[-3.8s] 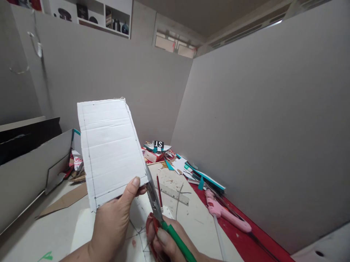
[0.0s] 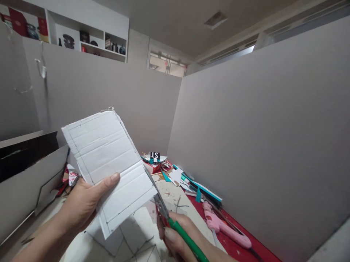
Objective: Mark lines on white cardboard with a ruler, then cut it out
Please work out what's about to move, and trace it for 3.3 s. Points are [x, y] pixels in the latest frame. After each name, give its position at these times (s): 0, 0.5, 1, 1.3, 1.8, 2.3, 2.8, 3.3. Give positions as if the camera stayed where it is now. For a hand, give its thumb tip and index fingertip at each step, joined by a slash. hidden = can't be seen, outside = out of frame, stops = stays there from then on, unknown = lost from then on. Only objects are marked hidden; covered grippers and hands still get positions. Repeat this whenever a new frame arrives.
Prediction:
white cardboard piece with marked lines: [109, 167] [115, 174] [114, 172] [115, 172] [116, 172] [118, 180] [120, 181] [122, 185]
left hand: [121, 172]/[113, 155] [125, 177]/[121, 162] [124, 177]/[123, 164] [125, 177]/[126, 166] [122, 174]/[120, 160] [121, 169]/[114, 156] [123, 171]/[115, 157] [125, 175]/[120, 161]
right hand: [166, 231]/[160, 238] [161, 218]/[165, 234] [163, 220]/[168, 240] [163, 219]/[170, 243] [161, 223]/[171, 241] [160, 224]/[167, 238] [160, 226]/[169, 246] [160, 225]/[166, 243]

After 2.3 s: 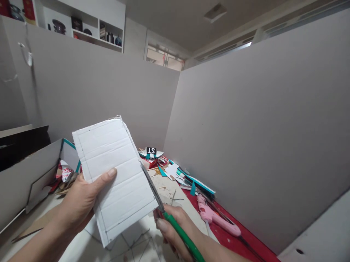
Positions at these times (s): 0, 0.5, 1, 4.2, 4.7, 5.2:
white cardboard piece with marked lines: [115, 176] [116, 177] [119, 181] [126, 201] [129, 205] [133, 208]
scissors with green and red handles: [162, 211] [163, 212] [163, 211] [169, 217] [169, 216] [170, 215]
left hand: [118, 165]/[110, 151] [119, 167]/[111, 153] [122, 170]/[116, 156] [121, 169]/[114, 154] [121, 168]/[114, 156] [124, 175]/[118, 158]
right hand: [157, 219]/[164, 231] [158, 221]/[166, 239] [158, 220]/[163, 236] [153, 235]/[154, 234] [147, 227]/[147, 235] unknown

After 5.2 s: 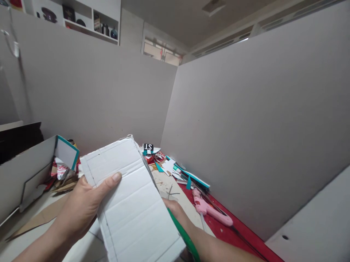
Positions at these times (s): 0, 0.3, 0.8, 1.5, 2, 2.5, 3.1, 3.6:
white cardboard piece with marked lines: [132, 205] [133, 206] [135, 207] [135, 209] [135, 210] [137, 211] [138, 212] [128, 213]
scissors with green and red handles: [168, 210] [168, 209] [167, 207] [164, 204] [164, 204] [164, 202] [164, 199] [171, 178]
left hand: [122, 173]/[115, 156] [123, 176]/[118, 157] [123, 175]/[121, 160] [125, 174]/[122, 161] [126, 174]/[125, 163] [131, 178]/[133, 170] [134, 182]/[135, 172] [134, 190]/[137, 177]

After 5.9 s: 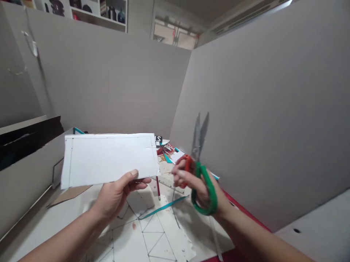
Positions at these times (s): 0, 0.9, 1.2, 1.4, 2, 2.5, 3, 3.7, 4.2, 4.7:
white cardboard piece with marked lines: [110, 159] [71, 172] [63, 179] [70, 180] [77, 182] [77, 183] [76, 185] [73, 188] [70, 190] [71, 191]
scissors with green and red handles: [196, 164] [174, 199] [164, 205] [161, 206] [157, 203] [156, 204] [155, 204] [153, 205] stops
left hand: [139, 169]/[143, 175] [131, 166]/[136, 172] [131, 168]/[137, 176] [134, 170]/[138, 180] [133, 172]/[136, 180] [133, 172]/[136, 182] [132, 171]/[136, 183] [133, 174]/[132, 187] [133, 174]/[132, 190] [134, 175]/[132, 191]
right hand: [178, 169]/[179, 169] [167, 213]/[162, 204] [159, 228]/[153, 210] [160, 225]/[155, 217] [154, 217]/[154, 217] [154, 215]/[151, 220] unknown

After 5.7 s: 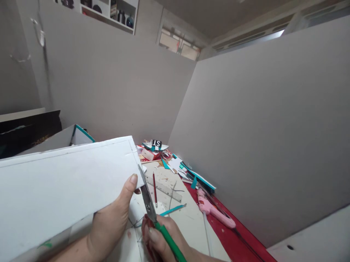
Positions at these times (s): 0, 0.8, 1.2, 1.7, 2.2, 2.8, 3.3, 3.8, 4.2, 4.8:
white cardboard piece with marked lines: hidden [71, 198] [72, 198] [76, 200] [128, 175] [119, 216] [119, 220] [118, 220] [118, 221] [121, 226]
scissors with green and red handles: [154, 219] [155, 218] [157, 214] [157, 214] [175, 196] [171, 214] [171, 220] [171, 221] stops
right hand: [151, 233]/[144, 246] [152, 228]/[152, 246] [152, 224]/[154, 240] [151, 221]/[152, 240] [168, 199]/[182, 218] [171, 221]/[180, 236] [168, 228]/[180, 243] [167, 226]/[178, 242] [168, 228]/[179, 244] [170, 231]/[175, 247]

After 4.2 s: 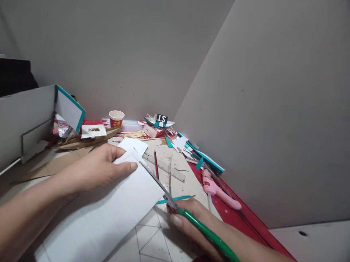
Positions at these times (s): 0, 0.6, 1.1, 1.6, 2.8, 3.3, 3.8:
white cardboard piece with marked lines: [107, 210] [110, 215] [110, 215] [112, 217] [114, 220] [162, 148] [137, 119]
scissors with green and red handles: [176, 207] [176, 208] [175, 209] [176, 210] [177, 212] [206, 185] [195, 201]
left hand: [142, 170]/[137, 176] [144, 174]/[140, 182] [145, 175]/[141, 183] [147, 177]/[142, 184] [147, 177]/[148, 186] [184, 215]/[168, 201] [140, 147]/[135, 133]
right hand: [171, 216]/[183, 230] [175, 221]/[177, 234] [172, 218]/[179, 233] [174, 221]/[177, 235] [171, 222]/[179, 238] [198, 179]/[185, 198] [191, 209]/[187, 222]

